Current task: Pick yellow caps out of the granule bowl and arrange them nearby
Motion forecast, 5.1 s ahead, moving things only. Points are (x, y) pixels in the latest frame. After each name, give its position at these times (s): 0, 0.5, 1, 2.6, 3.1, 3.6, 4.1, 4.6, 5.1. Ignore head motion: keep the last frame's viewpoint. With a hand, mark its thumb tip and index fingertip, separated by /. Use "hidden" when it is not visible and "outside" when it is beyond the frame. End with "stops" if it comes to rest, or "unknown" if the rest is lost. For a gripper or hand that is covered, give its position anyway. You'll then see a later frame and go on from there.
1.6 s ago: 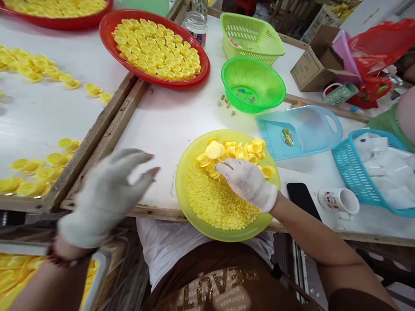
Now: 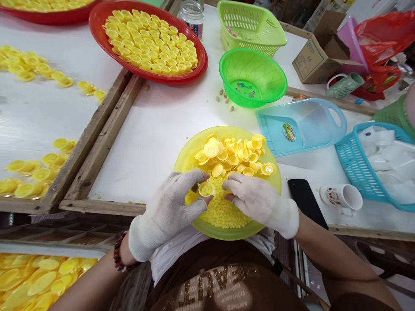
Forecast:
yellow plastic cap: (206, 188) (72, 135) hidden hidden hidden hidden hidden hidden hidden
yellow plastic cap: hidden (214, 170) (210, 200) (199, 185) hidden hidden hidden hidden hidden
yellow plastic cap: hidden hidden hidden (230, 177) (231, 175) (214, 193) (214, 189) stops
left hand: (204, 194)/(204, 181) (76, 137)/(68, 132) (51, 142)/(26, 149) (201, 190)/(197, 181) unknown
right hand: (229, 192)/(227, 193) (226, 170)/(220, 171) (230, 205)/(231, 198) (236, 190)/(228, 186) (245, 181)/(238, 187) (234, 209)/(237, 200) (229, 195)/(221, 195) (229, 205)/(224, 207) (227, 194)/(219, 192)

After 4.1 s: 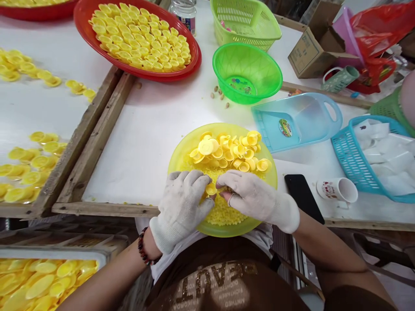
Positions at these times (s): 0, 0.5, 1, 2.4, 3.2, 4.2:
yellow plastic cap: (211, 187) (208, 187) (210, 187) (35, 117) hidden (62, 128)
left hand: (208, 193)/(207, 187) (205, 192)/(207, 183) (207, 192)/(207, 184) (45, 117)/(39, 112) (100, 138)/(102, 132) (204, 196)/(206, 187)
right hand: (225, 193)/(217, 193) (226, 203)/(221, 204) (223, 192)/(216, 190) unknown

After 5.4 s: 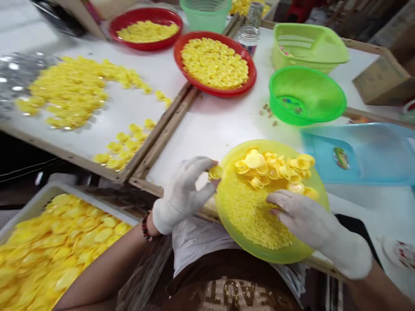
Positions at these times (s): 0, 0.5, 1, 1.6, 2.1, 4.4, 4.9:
yellow plastic cap: hidden (255, 185) (254, 183) (245, 197) (246, 197) hidden hidden
yellow plastic cap: hidden hidden hidden hidden hidden (274, 184) (250, 198)
right hand: (270, 200)/(263, 199) (258, 188)/(254, 185) (266, 214)/(269, 202) (270, 209)/(264, 207) (266, 207)/(258, 200) (283, 185)/(276, 181) (264, 223)/(263, 207)

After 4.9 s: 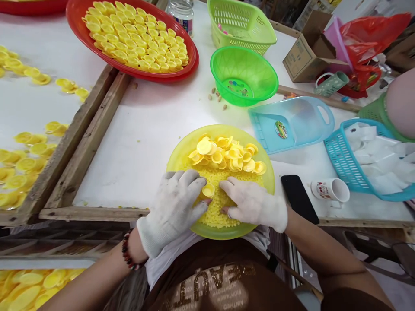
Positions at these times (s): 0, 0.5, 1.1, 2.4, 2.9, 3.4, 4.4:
yellow plastic cap: (208, 190) (209, 190) (210, 189) (124, 164) hidden hidden hidden
yellow plastic cap: hidden hidden hidden hidden (232, 167) (207, 192) (206, 189)
left hand: (206, 197)/(203, 185) (202, 198)/(203, 189) (205, 196)/(204, 188) (129, 168)/(128, 154) unknown
right hand: (227, 208)/(225, 194) (219, 193)/(209, 190) (223, 195)/(219, 199) (239, 170)/(236, 156) (229, 173)/(226, 166) (227, 209)/(226, 195) (229, 202)/(228, 202)

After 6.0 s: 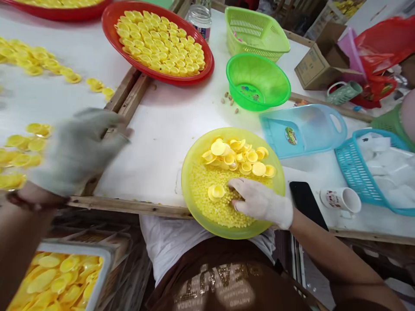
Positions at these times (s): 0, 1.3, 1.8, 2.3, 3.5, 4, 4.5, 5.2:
yellow plastic cap: (217, 192) (222, 189) (98, 117) hidden hidden hidden hidden hidden
yellow plastic cap: hidden hidden hidden (235, 178) (224, 188) (222, 186) (214, 184) (66, 117)
left hand: (155, 142)/(160, 139) (220, 194)/(222, 185) (130, 131)/(127, 121) unknown
right hand: (234, 201)/(232, 196) (239, 184)/(234, 187) unknown

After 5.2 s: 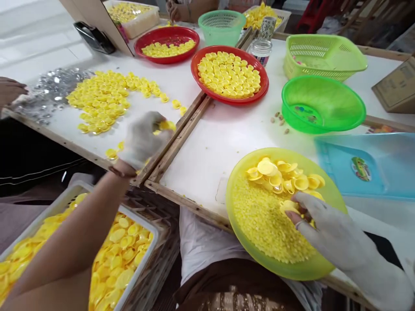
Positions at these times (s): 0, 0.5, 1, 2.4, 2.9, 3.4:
yellow plastic cap: (290, 207) (254, 200) (254, 200) (177, 145) hidden hidden
right hand: (291, 210)/(293, 202) (283, 223)/(281, 214) (282, 222)/(276, 221) (286, 187)/(278, 184) (282, 217)/(269, 222) (270, 227)/(272, 223)

